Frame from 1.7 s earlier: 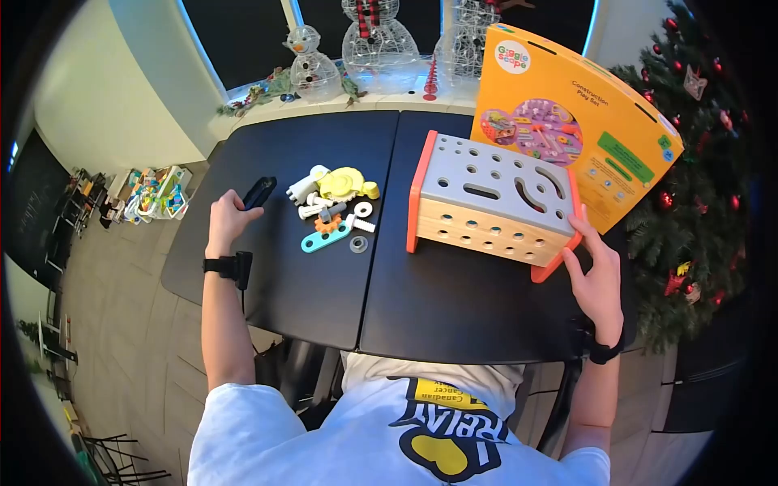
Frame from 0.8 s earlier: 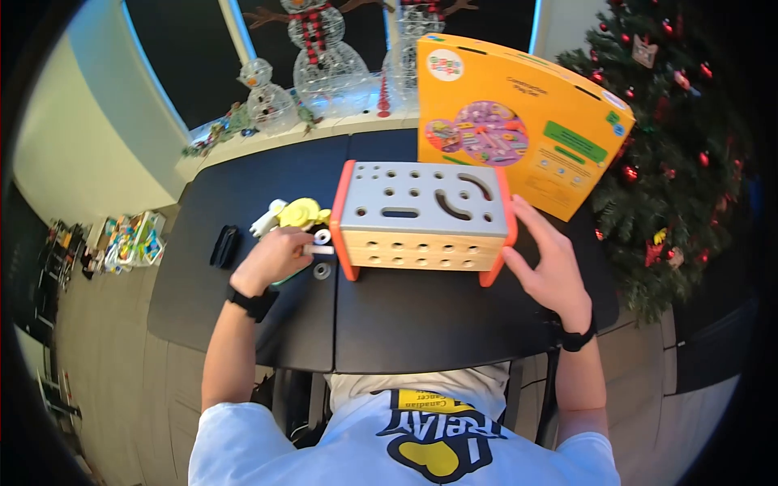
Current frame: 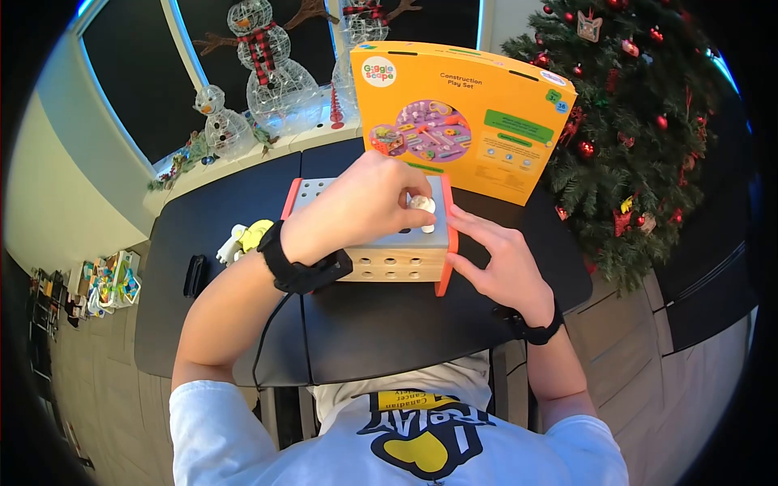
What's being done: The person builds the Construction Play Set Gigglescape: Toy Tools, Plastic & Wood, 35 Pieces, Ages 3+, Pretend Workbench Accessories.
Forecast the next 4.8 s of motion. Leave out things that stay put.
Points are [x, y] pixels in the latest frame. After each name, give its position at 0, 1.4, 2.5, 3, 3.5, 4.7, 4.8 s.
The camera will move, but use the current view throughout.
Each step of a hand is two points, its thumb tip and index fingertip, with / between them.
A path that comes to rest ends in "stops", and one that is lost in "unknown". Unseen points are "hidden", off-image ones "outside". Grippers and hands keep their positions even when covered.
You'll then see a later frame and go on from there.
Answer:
white toy bolt: [422, 209] [431, 217] [429, 224] [430, 230] hidden [431, 215] [431, 217]
left hand: [427, 221]/[424, 199] [429, 216]/[439, 208] [426, 219]/[431, 219] [426, 219]/[424, 213] [434, 212]/[424, 208] [444, 221]/[446, 208] [445, 216]/[436, 199]

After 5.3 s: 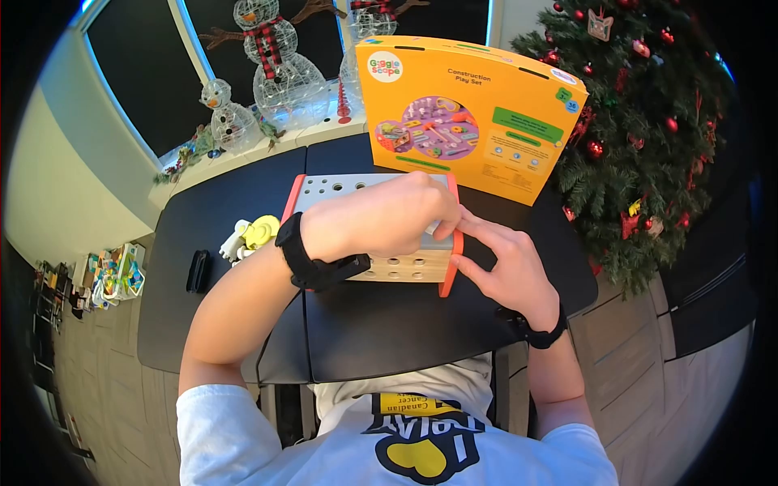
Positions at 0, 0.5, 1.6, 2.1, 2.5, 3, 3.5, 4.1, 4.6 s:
wooden toy workbench with orange ends: [374, 234] [374, 234] [374, 234] [374, 234] [374, 234] [374, 234] [374, 234] [334, 237] [325, 253]
white toy bolt: [433, 227] hidden [441, 230] [437, 232] hidden hidden hidden [427, 254] [427, 254]
left hand: [421, 229]/[433, 228] [439, 228]/[435, 215] [432, 232]/[440, 227] [433, 234]/[434, 228] [428, 230]/[421, 215] [447, 222]/[438, 212] [431, 232]/[430, 220] [414, 256]/[413, 229] [326, 259]/[324, 250]
right hand: [457, 259]/[458, 224] [457, 260]/[458, 223] [457, 260]/[456, 222] [458, 260]/[458, 223] [456, 260]/[456, 221] [457, 260]/[457, 221] [456, 259]/[457, 222] [460, 275]/[454, 226] [443, 311]/[454, 257]

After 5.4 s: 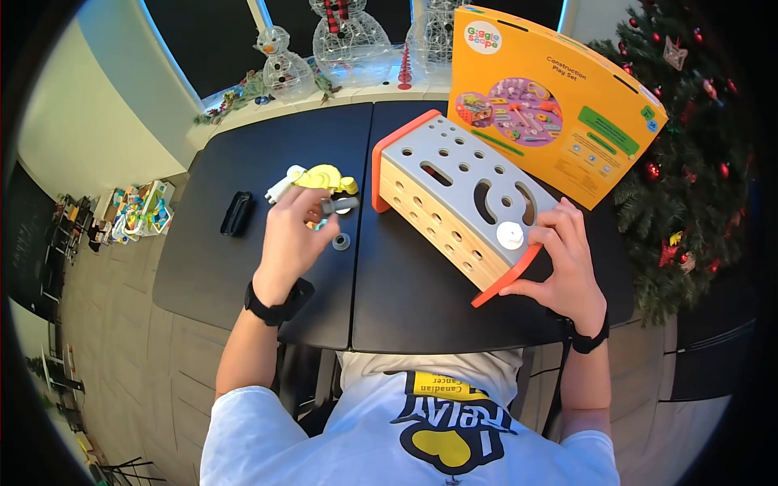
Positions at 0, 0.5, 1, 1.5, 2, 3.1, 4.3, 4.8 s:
wooden toy workbench with orange ends: [462, 204] [465, 203] [469, 204] [486, 234] [486, 227] [486, 230] [487, 246] [490, 244]
grey toy bolt: [338, 205] [438, 248] [458, 243] [459, 220] stops
left hand: [333, 220]/[328, 199] [434, 266]/[437, 243] [458, 258]/[453, 241] [409, 287]/[418, 217] [397, 254]/[431, 270] [400, 217]/[409, 202] [375, 266]/[381, 241] [352, 240]/[364, 223]
right hand: [503, 290]/[530, 240] [503, 291]/[529, 242] [507, 285]/[531, 238] [560, 282]/[571, 236] [538, 297]/[543, 269] [559, 180]/[549, 155] [523, 159]/[514, 143] [528, 142]/[521, 127]

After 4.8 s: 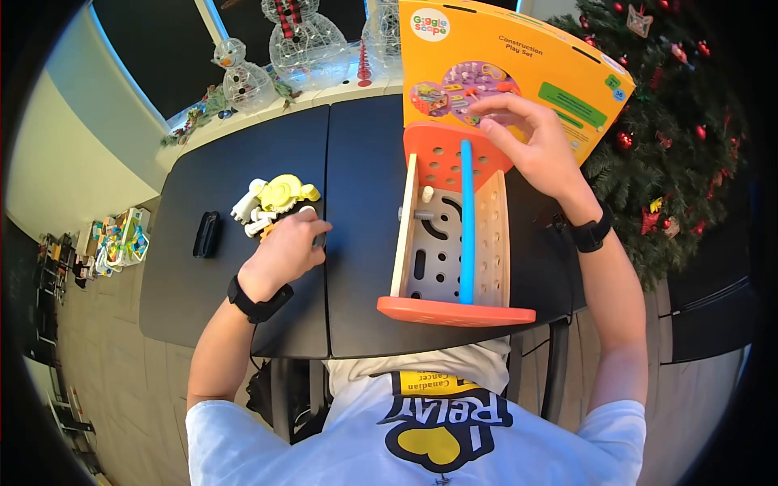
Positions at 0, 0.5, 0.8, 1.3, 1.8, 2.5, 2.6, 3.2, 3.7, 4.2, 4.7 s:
grey toy ring nut: hidden [419, 166] [438, 159] [436, 196] [434, 215] stops
left hand: [317, 249]/[327, 230] [433, 185]/[415, 165] [454, 178]/[433, 158] [407, 188]/[384, 201] [413, 203]/[392, 216] [414, 201]/[395, 213] [415, 201]/[396, 212] stops
right hand: [480, 127]/[473, 113] [447, 175]/[432, 144] [460, 159]/[441, 142] [469, 203]/[466, 194] [438, 217]/[446, 212] [436, 217]/[437, 215] [436, 216]/[436, 219] [433, 217]/[440, 217] [433, 212]/[436, 216] [435, 212]/[440, 223] [430, 206]/[438, 226]

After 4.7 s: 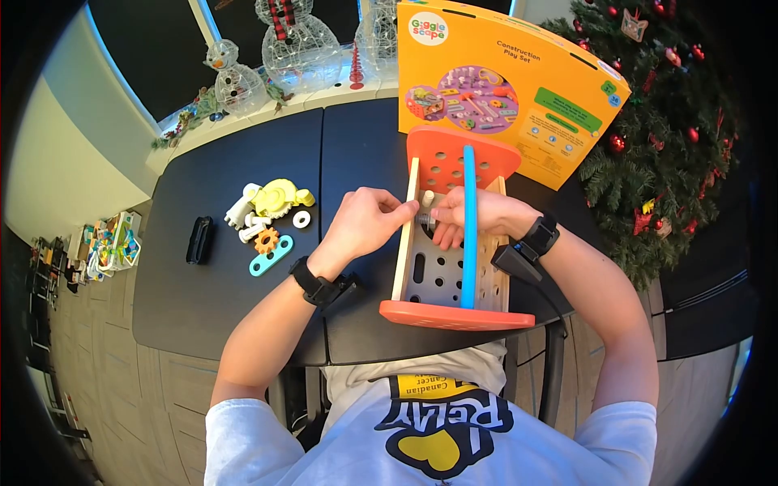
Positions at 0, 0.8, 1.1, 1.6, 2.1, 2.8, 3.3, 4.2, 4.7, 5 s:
right hand: [427, 212]/[435, 231] [421, 200]/[434, 226] [421, 215]/[428, 216] [417, 211]/[429, 217] [417, 205]/[429, 220] [420, 218]/[430, 220] [417, 210]/[430, 217] [421, 208]/[429, 221] [421, 213]/[430, 224] [424, 207]/[430, 230]

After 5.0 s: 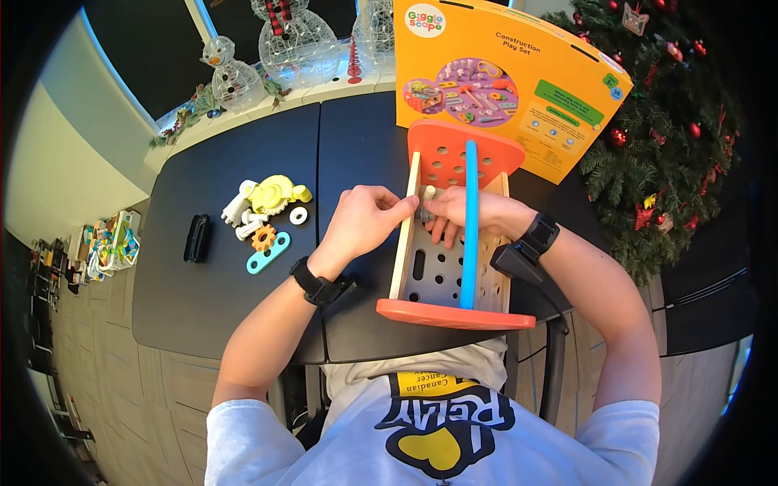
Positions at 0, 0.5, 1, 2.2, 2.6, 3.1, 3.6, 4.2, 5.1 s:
wooden toy workbench with orange ends: [456, 237] [456, 237] [456, 237] [456, 237] [456, 237] [456, 237] [456, 237] [454, 235] [421, 212]
right hand: [422, 202]/[429, 225] [422, 202]/[428, 220] [421, 211]/[428, 221] [419, 209]/[428, 223] [418, 209]/[428, 222] [416, 208]/[427, 225] [436, 220]/[441, 210] [513, 148]/[515, 149] [506, 160]/[481, 167]

